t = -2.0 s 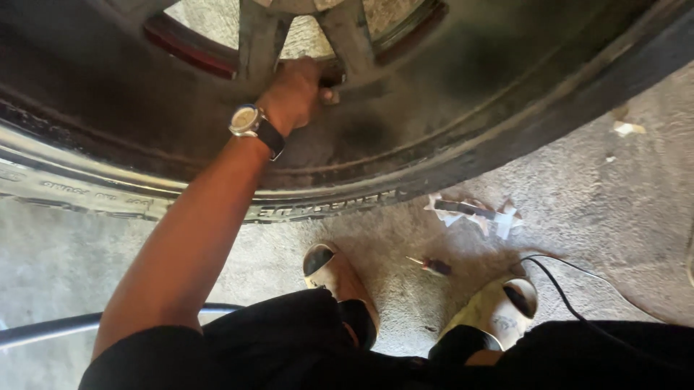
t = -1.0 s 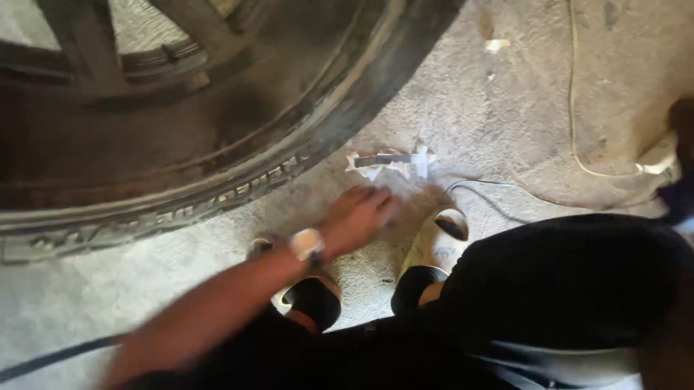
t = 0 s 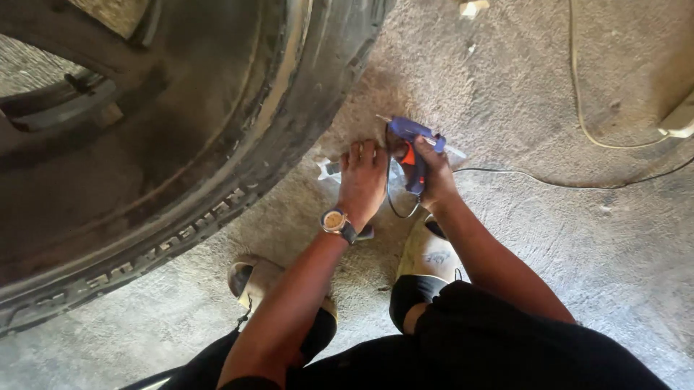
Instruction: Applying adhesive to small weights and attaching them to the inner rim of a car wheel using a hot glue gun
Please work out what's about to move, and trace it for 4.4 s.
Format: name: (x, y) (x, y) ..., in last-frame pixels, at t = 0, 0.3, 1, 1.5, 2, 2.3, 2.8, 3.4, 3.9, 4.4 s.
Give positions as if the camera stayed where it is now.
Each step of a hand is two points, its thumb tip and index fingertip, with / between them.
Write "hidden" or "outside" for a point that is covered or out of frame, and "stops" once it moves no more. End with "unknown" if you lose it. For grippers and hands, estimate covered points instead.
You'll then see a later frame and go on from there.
blue hot glue gun: (415, 141) (418, 140) (424, 136) (423, 136) (434, 118) (444, 114) (436, 118) stops
flat grey metal weight strip: (334, 168) (334, 168) (375, 171) (378, 182) (380, 191) (380, 190) hidden hidden (339, 210) (340, 223)
crumpled white tape wrapping: (363, 171) (363, 171) (389, 181) (393, 177) (393, 178) (384, 179) (374, 186) (346, 201) (360, 202) (357, 211)
left hand: (379, 167)/(380, 154) (381, 168)/(380, 155) (363, 154)/(364, 149) (378, 159)/(389, 148) (386, 166)/(380, 151) (372, 168)/(371, 167) (368, 182)/(368, 185) (305, 191)/(316, 185) (335, 182)/(341, 178) (335, 180)/(347, 185)
right hand: (423, 141)/(413, 141) (425, 137)/(412, 139) (430, 133)/(419, 136) (431, 134)/(421, 140) (446, 120)/(434, 122) (448, 133)/(459, 130) (375, 174)/(378, 172) (380, 187)/(388, 170) (367, 217)/(361, 188) (356, 217)/(352, 219)

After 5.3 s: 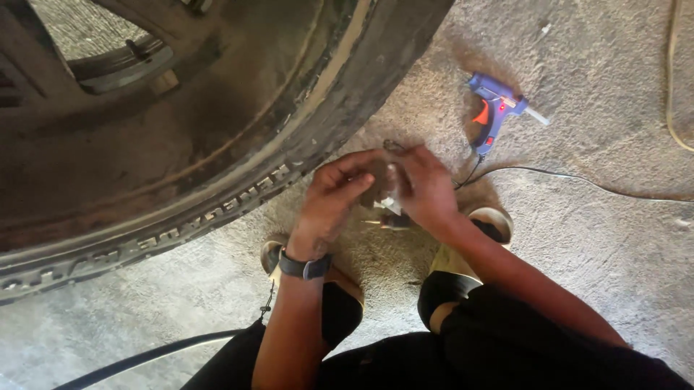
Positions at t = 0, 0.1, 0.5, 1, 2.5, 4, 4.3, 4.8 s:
flat grey metal weight strip: (376, 182) (378, 179) (395, 175) (24, 104) (53, 128) (95, 111) (95, 110) (96, 120)
crumpled white tape wrapping: (390, 203) (387, 182) stops
left hand: (375, 180)/(381, 155) (373, 183)/(381, 150) (377, 202)/(388, 151) outside (33, 155)/outside (53, 121)/(65, 113) (61, 125)/(55, 105) (46, 135)/(54, 128)
right hand: (393, 167)/(389, 157) (406, 159)/(396, 157) (418, 169)/(414, 166) (134, 106)/(89, 70) (103, 112)/(65, 108) (124, 102)/(112, 96) (135, 103)/(113, 96) (147, 99)/(120, 95)

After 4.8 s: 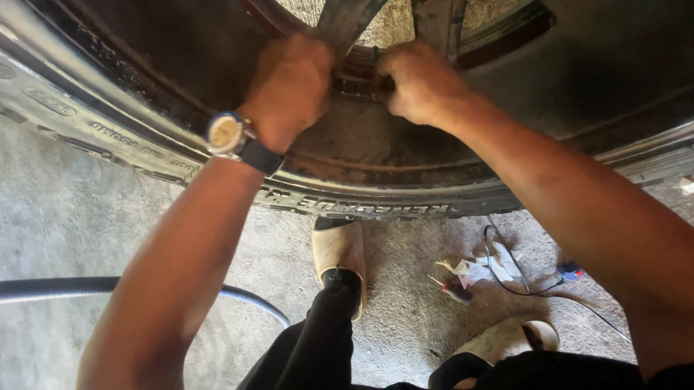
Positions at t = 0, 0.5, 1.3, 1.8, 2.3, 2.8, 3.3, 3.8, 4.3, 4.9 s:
flat grey metal weight strip: (354, 87) (358, 86) (354, 77) (403, 110) (410, 122) (403, 134) (382, 110) (394, 115) (391, 97) (362, 89)
left hand: (313, 69)/(321, 69) (331, 72)/(328, 78) (330, 76)/(344, 59) (372, 100)/(357, 121) (386, 110)/(366, 141) (375, 113)/(365, 151) (341, 99)/(350, 126) (367, 126)/(377, 118) (353, 95)/(376, 77) (351, 85)/(366, 72)
right hand: (400, 102)/(383, 84) (398, 96)/(382, 84) (378, 85)/(379, 80) (400, 134)/(400, 144) (399, 147)/(385, 126) (397, 158)/(386, 139) (427, 120)/(404, 117) (429, 120)/(420, 134) (413, 98)/(400, 115) (443, 83)/(438, 72)

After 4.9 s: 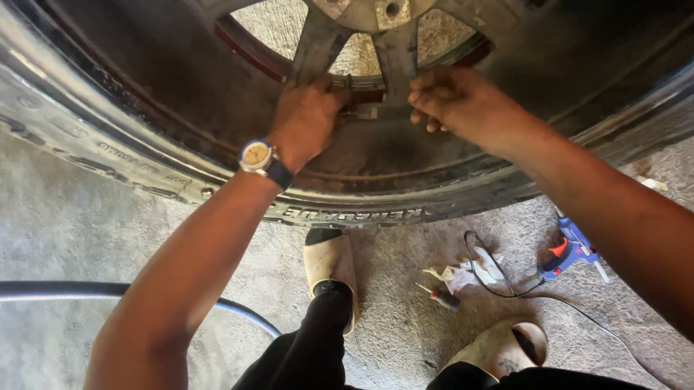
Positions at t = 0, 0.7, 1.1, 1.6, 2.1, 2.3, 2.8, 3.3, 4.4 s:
blue hot glue gun: (575, 245) (575, 245) (575, 245) (575, 245) (575, 245) (575, 245) (575, 245) (575, 245) outside
flat grey metal weight strip: (345, 112) (342, 114) (340, 115) (327, 116) (330, 112) (330, 109) (338, 118) (360, 102) (477, 214)
left hand: (335, 108)/(347, 96) (326, 111)/(324, 112) (325, 108)/(328, 102) (299, 109)/(296, 100) (307, 101)/(308, 97) (305, 102)/(307, 101) (315, 111)/(315, 109) (336, 110)/(343, 90) (456, 225)/(499, 181)
right hand: (416, 102)/(412, 93) (411, 117)/(407, 111) (410, 123)/(406, 117) (416, 128)/(415, 119) (415, 129)/(415, 119) (416, 127)/(416, 118) (452, 144)/(445, 127) (575, 284)/(586, 284) outside/(690, 278)

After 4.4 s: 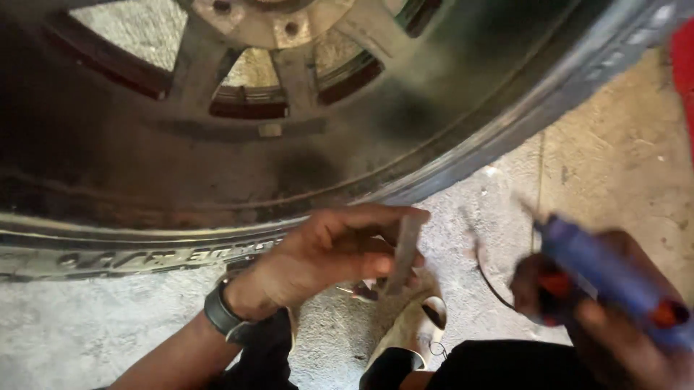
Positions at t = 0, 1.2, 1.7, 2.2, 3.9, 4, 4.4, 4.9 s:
blue hot glue gun: (607, 276) hidden hidden (565, 313) hidden (560, 314) (563, 307) (547, 329)
flat grey metal weight strip: (403, 253) (427, 265) (423, 262) (428, 260) (423, 249) (423, 249) (421, 250) (420, 242)
left hand: (387, 271)/(416, 215) (404, 278)/(434, 243) (400, 275)/(430, 244) (403, 275)/(431, 238) (402, 266)/(423, 223) (402, 267)/(425, 225) (398, 268)/(420, 224) (397, 262)/(415, 216)

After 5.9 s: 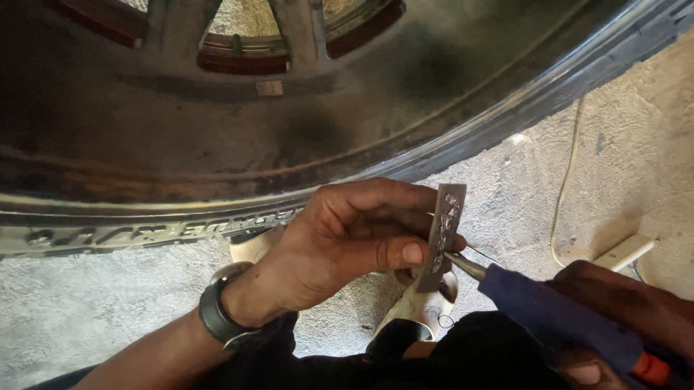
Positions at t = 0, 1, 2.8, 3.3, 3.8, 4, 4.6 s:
blue hot glue gun: (562, 319) (564, 322) hidden hidden hidden (554, 335) (547, 319)
left hand: (412, 257)/(438, 199) (411, 260)/(433, 197) (404, 257)/(427, 193) (402, 253)/(424, 194) (413, 259)/(438, 200) (410, 256)/(434, 199) (411, 266)/(436, 211)
right hand: (543, 362)/(515, 321) (553, 317)/(527, 325) unknown

